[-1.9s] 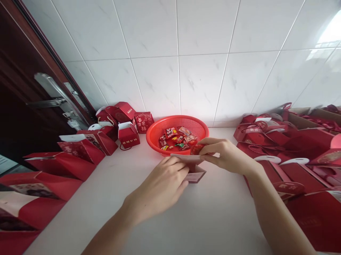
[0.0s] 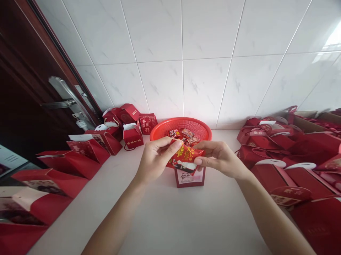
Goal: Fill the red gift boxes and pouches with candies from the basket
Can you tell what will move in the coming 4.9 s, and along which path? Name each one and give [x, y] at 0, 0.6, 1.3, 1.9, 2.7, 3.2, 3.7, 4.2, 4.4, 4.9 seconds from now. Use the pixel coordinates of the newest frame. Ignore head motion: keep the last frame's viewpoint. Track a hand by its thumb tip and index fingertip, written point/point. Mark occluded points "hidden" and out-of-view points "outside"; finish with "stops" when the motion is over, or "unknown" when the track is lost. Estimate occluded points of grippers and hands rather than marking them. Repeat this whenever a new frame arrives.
red and gold candy packet: [186, 157] [186, 157] [189, 141] [190, 141] [195, 140] [197, 144] [199, 144] stops
left hand: [182, 142]/[173, 157] [180, 139]/[174, 153] [174, 134]/[176, 143] [178, 139]/[176, 137] [191, 150]/[192, 141] [192, 151]/[194, 148] [192, 148]/[196, 145] [189, 146]/[191, 152] [188, 146]/[190, 151] [190, 150]/[193, 145]
right hand: [194, 162]/[192, 157] [198, 157]/[210, 163] [201, 152]/[202, 158] [202, 151]/[196, 154] [201, 141]/[198, 139] [202, 141]/[196, 135] [204, 139]/[197, 134] [203, 137]/[196, 132] [203, 138]/[196, 133] [202, 140]/[195, 136]

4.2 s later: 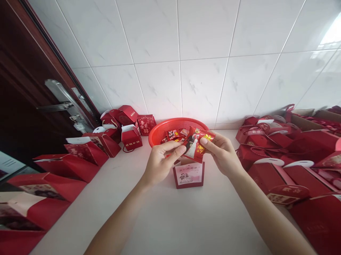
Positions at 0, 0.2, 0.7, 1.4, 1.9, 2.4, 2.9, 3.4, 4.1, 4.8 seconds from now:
red and gold candy packet: [196, 145] [196, 146] [197, 146] [188, 149] [186, 151] [183, 147] [189, 141] [206, 134] [195, 146] [190, 156]
left hand: [187, 146]/[189, 152] [186, 147]/[189, 152] [188, 150]/[192, 145] [183, 144]/[181, 152] [183, 143]/[185, 142] [181, 141]/[183, 141] [185, 146]/[185, 136] [181, 160]/[188, 161] [188, 173]/[189, 151] [188, 179]/[190, 148]
right hand: [201, 138]/[194, 132] [200, 138]/[194, 133] [200, 140]/[193, 137] [189, 157]/[186, 153] [190, 160]/[190, 157] [190, 157]/[185, 150] [196, 147]/[192, 142] [208, 136]/[205, 134] [200, 146]/[199, 147] [199, 152]/[190, 154]

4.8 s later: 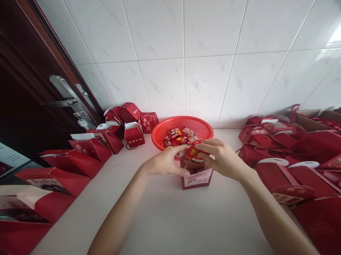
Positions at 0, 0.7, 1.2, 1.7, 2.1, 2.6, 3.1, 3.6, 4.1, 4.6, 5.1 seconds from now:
red gift box with pink bride-and-groom picture: [196, 175] [194, 176] [195, 175] [195, 176] [195, 175] [195, 173] [195, 170] [195, 168] [194, 164] [191, 165] [191, 166]
left hand: [192, 177]/[193, 146] [192, 177]/[197, 149] [195, 184]/[201, 151] [194, 194]/[211, 160] [195, 194]/[215, 161] [194, 192]/[216, 156] [194, 186]/[216, 155] [191, 182]/[204, 153] [191, 168]/[199, 148] [184, 154]/[189, 139] [184, 145]/[183, 131]
right hand: [202, 150]/[193, 152] [194, 160]/[188, 165] [203, 165]/[190, 175] [205, 178]/[195, 186] [207, 186]/[200, 194] [198, 184]/[193, 190] [197, 181]/[194, 187] [207, 162]/[211, 169] [203, 156]/[206, 156] [202, 156]/[207, 157] [203, 148]/[200, 150]

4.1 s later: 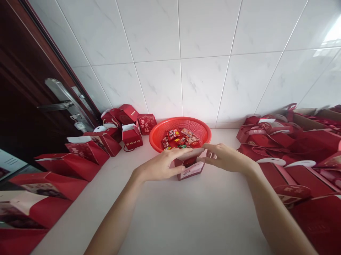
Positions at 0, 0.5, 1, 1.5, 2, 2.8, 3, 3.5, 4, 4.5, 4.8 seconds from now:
left hand: [188, 170]/[196, 149] [181, 156]/[186, 141] [180, 147]/[179, 132] [184, 150]/[184, 138] [183, 148]/[183, 138] [182, 146]/[179, 137] [182, 146]/[179, 136] [180, 144]/[178, 135] [182, 145]/[180, 135] [186, 147]/[183, 140] [185, 146]/[184, 146]
right hand: [200, 158]/[203, 158] [199, 157]/[205, 158] [199, 150]/[197, 152] [200, 147]/[201, 151] [200, 148]/[196, 148] [203, 144]/[202, 149] [202, 145]/[203, 150] [202, 146]/[196, 144] [199, 145]/[198, 145] [201, 144]/[206, 149] [200, 145]/[209, 151]

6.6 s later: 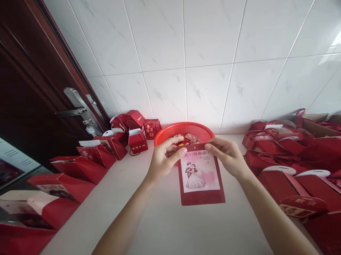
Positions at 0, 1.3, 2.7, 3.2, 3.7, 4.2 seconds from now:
red gift box with pink bride-and-groom picture: [200, 174] [197, 172] [195, 168] [197, 170] stops
left hand: [187, 149]/[186, 140] [188, 150]/[187, 154] [183, 147]/[178, 158] [186, 149]/[186, 151] stops

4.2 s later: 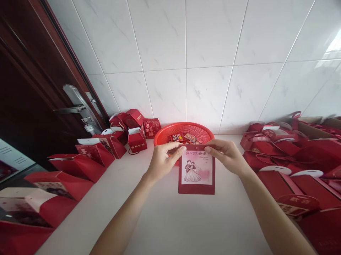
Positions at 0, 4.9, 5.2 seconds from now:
right hand: [204, 147]/[202, 152] [176, 191]/[173, 194] [172, 206]/[170, 210]

